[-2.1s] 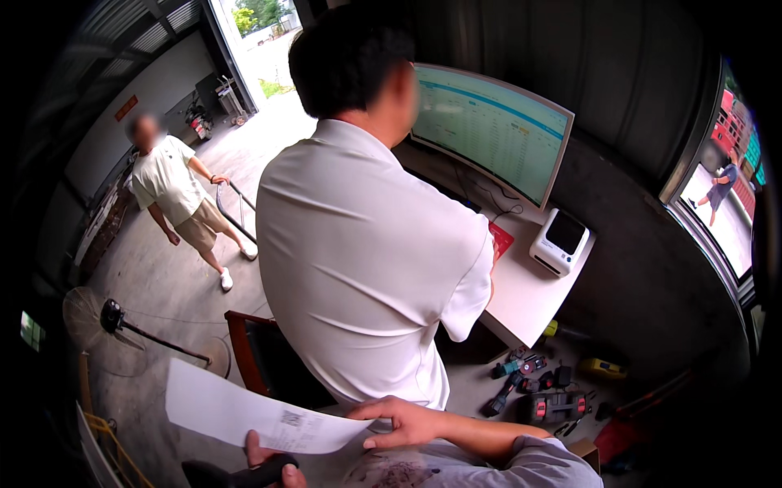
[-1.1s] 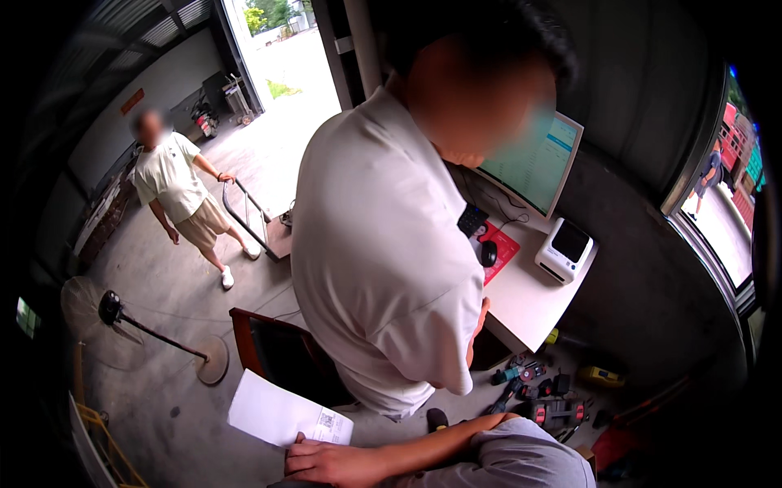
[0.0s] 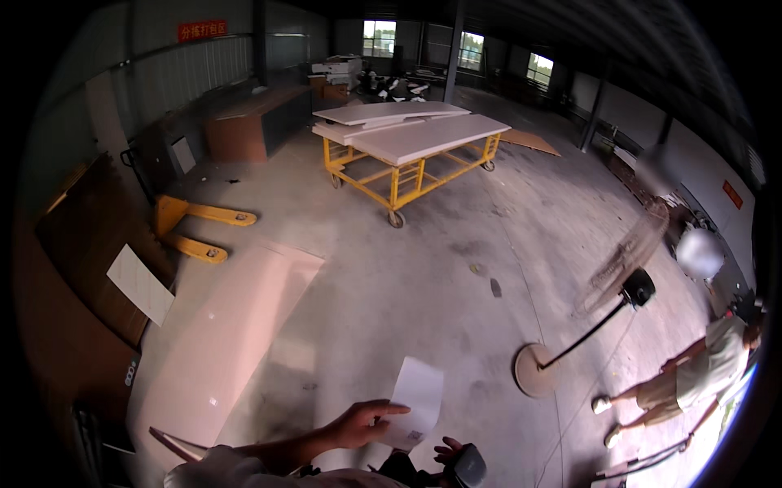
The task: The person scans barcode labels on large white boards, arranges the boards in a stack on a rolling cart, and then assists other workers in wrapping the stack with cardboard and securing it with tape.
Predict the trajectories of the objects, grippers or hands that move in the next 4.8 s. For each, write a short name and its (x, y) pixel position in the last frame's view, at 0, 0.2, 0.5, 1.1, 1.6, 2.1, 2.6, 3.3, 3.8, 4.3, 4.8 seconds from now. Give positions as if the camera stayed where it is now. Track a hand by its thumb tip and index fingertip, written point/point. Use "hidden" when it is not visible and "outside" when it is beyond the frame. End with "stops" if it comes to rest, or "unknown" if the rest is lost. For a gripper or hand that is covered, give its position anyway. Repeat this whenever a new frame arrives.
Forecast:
black handheld barcode scanner: (464, 467) (455, 386) (457, 285) (424, 167) (397, 128) (381, 120) (366, 113) (365, 115) (367, 116) (360, 122) (357, 125)
white printed paper slip: (413, 403) (437, 331) (438, 254) (404, 170) (384, 130) (372, 121) (357, 114) (356, 117) (358, 117) (355, 122) (350, 125)
large white board with barcode label: (391, 111) (391, 111) (391, 111) (391, 111) (391, 111) (391, 111) (376, 110) (371, 105) (373, 102) stops
left hand: (389, 425)/(407, 409) (413, 361)/(432, 341) (423, 272)/(432, 249) (381, 162)/(381, 157) (353, 134)/(354, 137) (334, 129)/(335, 134) (338, 130)/(338, 134) (326, 127)/(326, 131) (335, 129)/(335, 134) (333, 131)/(334, 135) (329, 123)/(329, 126)
right hand: (432, 477)/(450, 445) (446, 403)/(447, 375) (449, 298)/(444, 280) (418, 173)/(418, 169) (392, 131)/(393, 129) (376, 121)/(379, 122) (360, 114)/(364, 115) (360, 116)/(364, 116) (361, 116)/(366, 116) (356, 121)/(358, 124) (353, 123)/(354, 127)

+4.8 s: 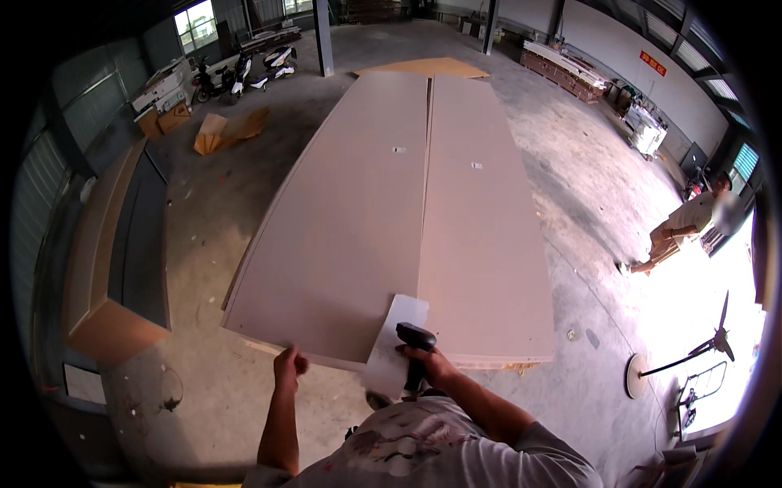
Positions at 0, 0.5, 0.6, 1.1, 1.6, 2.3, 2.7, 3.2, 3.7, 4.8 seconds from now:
black handheld barcode scanner: (417, 342) (458, 326) (469, 309) (496, 329) (509, 330) (517, 323) (551, 321) (532, 316) (533, 312) (541, 297)
white printed paper slip: (392, 346) (419, 339) (428, 333) (463, 344) (474, 343) (484, 338) (521, 322) (505, 324) (500, 319) (494, 298)
large white board with barcode label: (360, 192) (367, 196) (371, 198) (374, 194) (380, 190) (399, 190) (394, 180) (389, 193) stops
left hand: (299, 343)/(306, 352) (328, 335)/(336, 343) (333, 348)/(343, 362) (349, 354)/(361, 359) (379, 355)/(386, 354) (421, 366)/(425, 365) (359, 360)/(367, 368) (130, 289)/(104, 292) (365, 303)/(355, 280) (461, 346)/(469, 296)
right hand: (411, 349)/(405, 343) (450, 337)/(443, 321) (461, 326)/(452, 311) (489, 339)/(485, 326) (503, 339)/(499, 327) (512, 332)/(510, 321) (545, 321)/(545, 312) (513, 305)/(509, 302) (522, 312)/(512, 306) (543, 308)/(522, 283)

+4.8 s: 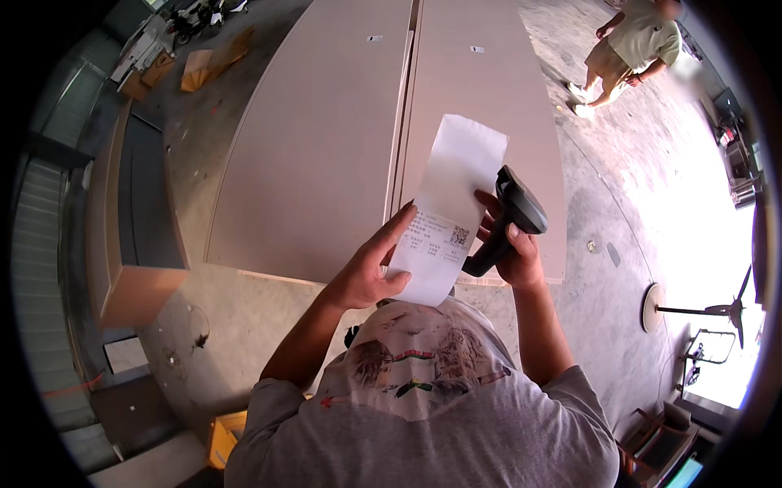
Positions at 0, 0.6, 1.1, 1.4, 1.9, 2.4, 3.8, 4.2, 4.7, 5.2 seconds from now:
black handheld barcode scanner: (516, 210) (491, 206) (399, 246) (400, 245) (547, 212) (622, 180) (587, 227) (587, 231) (569, 200) (542, 128)
white printed paper slip: (447, 210) (388, 198) (245, 224) (245, 222) (332, 220) (490, 212) (416, 251) (453, 259) (537, 249) (542, 248)
large white board with barcode label: (332, 91) (332, 91) (314, 83) (303, 87) (368, 58) (464, 40) (457, 75) (465, 70) (495, 76) (464, 69)
left hand: (407, 274)/(412, 208) (362, 239)/(345, 207) (226, 242)/(223, 245) (227, 238)/(226, 240) (305, 244)/(308, 248) (469, 224)/(471, 229) (398, 282)/(399, 281) (460, 288)/(463, 283) (544, 282)/(539, 276) (568, 258)/(561, 251)
right hand: (515, 227)/(493, 187) (486, 221)/(466, 191) (390, 253)/(391, 244) (387, 250)/(388, 248) (538, 218)/(533, 223) (618, 179)/(615, 188) (583, 226)/(577, 228) (586, 238)/(575, 236) (577, 204)/(561, 205) (545, 135)/(538, 140)

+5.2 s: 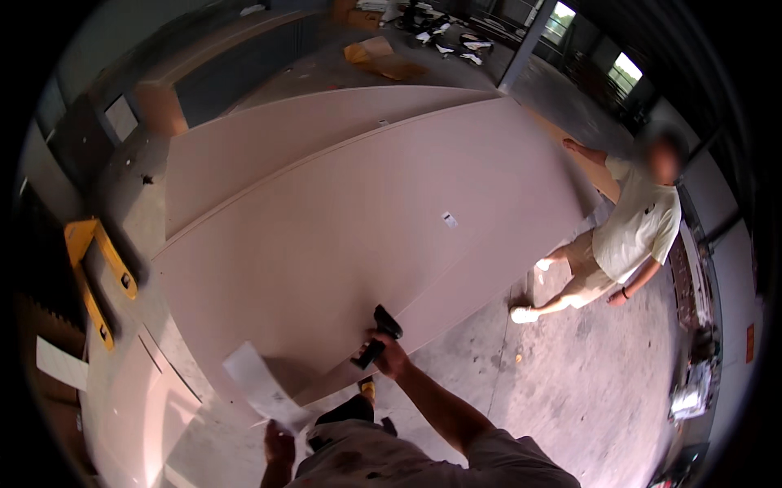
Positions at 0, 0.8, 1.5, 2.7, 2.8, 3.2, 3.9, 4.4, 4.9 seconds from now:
black handheld barcode scanner: (384, 328) (504, 212) (501, 224) (481, 221) (476, 227) (469, 223) stops
white printed paper slip: (265, 389) (275, 354) (371, 288) (383, 283) (376, 280) (378, 293) (379, 318) stops
large white board with barcode label: (373, 210) (430, 181) (421, 191) (417, 201) stops
left hand: (270, 420)/(278, 413) (290, 377)/(286, 373) (378, 311)/(378, 311) (386, 304)/(386, 306) (388, 301)/(385, 303) (393, 315)/(390, 315) (398, 336)/(394, 337) stops
right hand: (374, 335)/(368, 332) (499, 214)/(494, 215) (497, 230)/(493, 228) (490, 225)/(486, 221) (485, 230)/(481, 225) (480, 225)/(476, 220) (481, 222)/(475, 218) stops

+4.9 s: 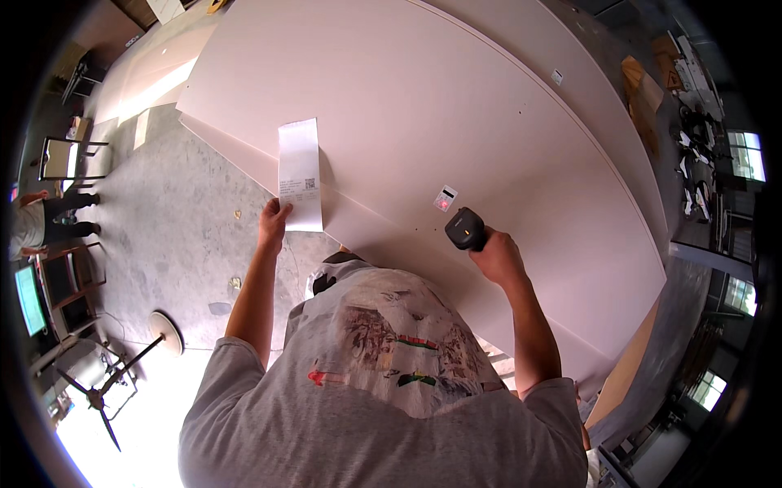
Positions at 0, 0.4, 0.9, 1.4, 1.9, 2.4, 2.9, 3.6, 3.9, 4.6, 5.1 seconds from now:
black handheld barcode scanner: (466, 229) (467, 232) (468, 231) (469, 228) (463, 221) (480, 196) (477, 209) (473, 231) (472, 229) stops
white printed paper slip: (299, 176) (276, 188) (276, 292) (285, 287) (267, 301) (303, 327) (296, 322) (317, 347) (310, 342) (317, 349) (316, 348)
left hand: (289, 204)/(290, 201) (267, 218)/(267, 215) (270, 297)/(268, 296) (278, 293)/(277, 292) (275, 331)/(273, 330) (309, 341)/(304, 338) (301, 336)/(297, 334) (310, 354)/(309, 352) stops
right hand: (473, 248)/(478, 235) (474, 248)/(479, 237) (477, 248)/(480, 237) (476, 244)/(480, 230) (465, 234)/(472, 203) (481, 210)/(485, 187) (466, 213)/(470, 191) (466, 246)/(481, 210) (464, 244)/(480, 206) stops

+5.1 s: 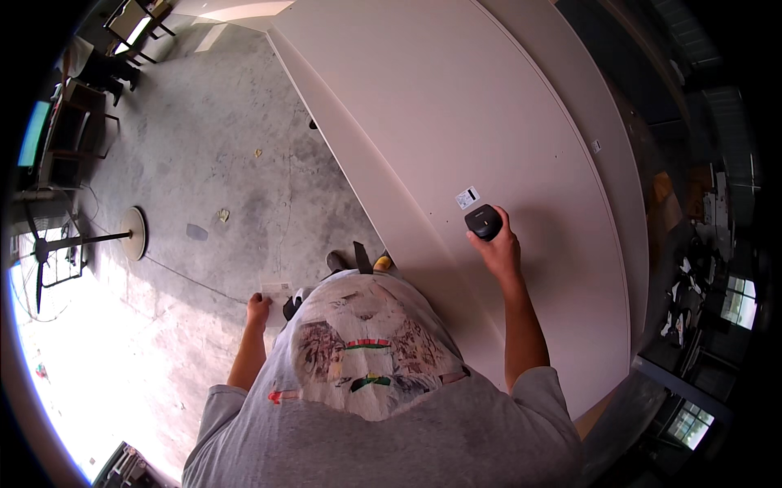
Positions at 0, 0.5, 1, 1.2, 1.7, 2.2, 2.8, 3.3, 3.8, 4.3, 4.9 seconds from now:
white printed paper slip: (276, 300) (276, 295) (276, 298) (276, 298) (277, 297) (277, 297) (277, 297) (277, 298) (277, 296) (280, 294) (285, 269)
left hand: (269, 299)/(269, 296) (270, 297)/(269, 295) (269, 298)/(269, 295) (269, 297)/(269, 295) (270, 297)/(269, 295) (269, 297)/(269, 294) (269, 296)/(269, 294) (269, 296)/(269, 294) (270, 296)/(270, 293) (272, 294)/(272, 291) (280, 274)/(277, 272)

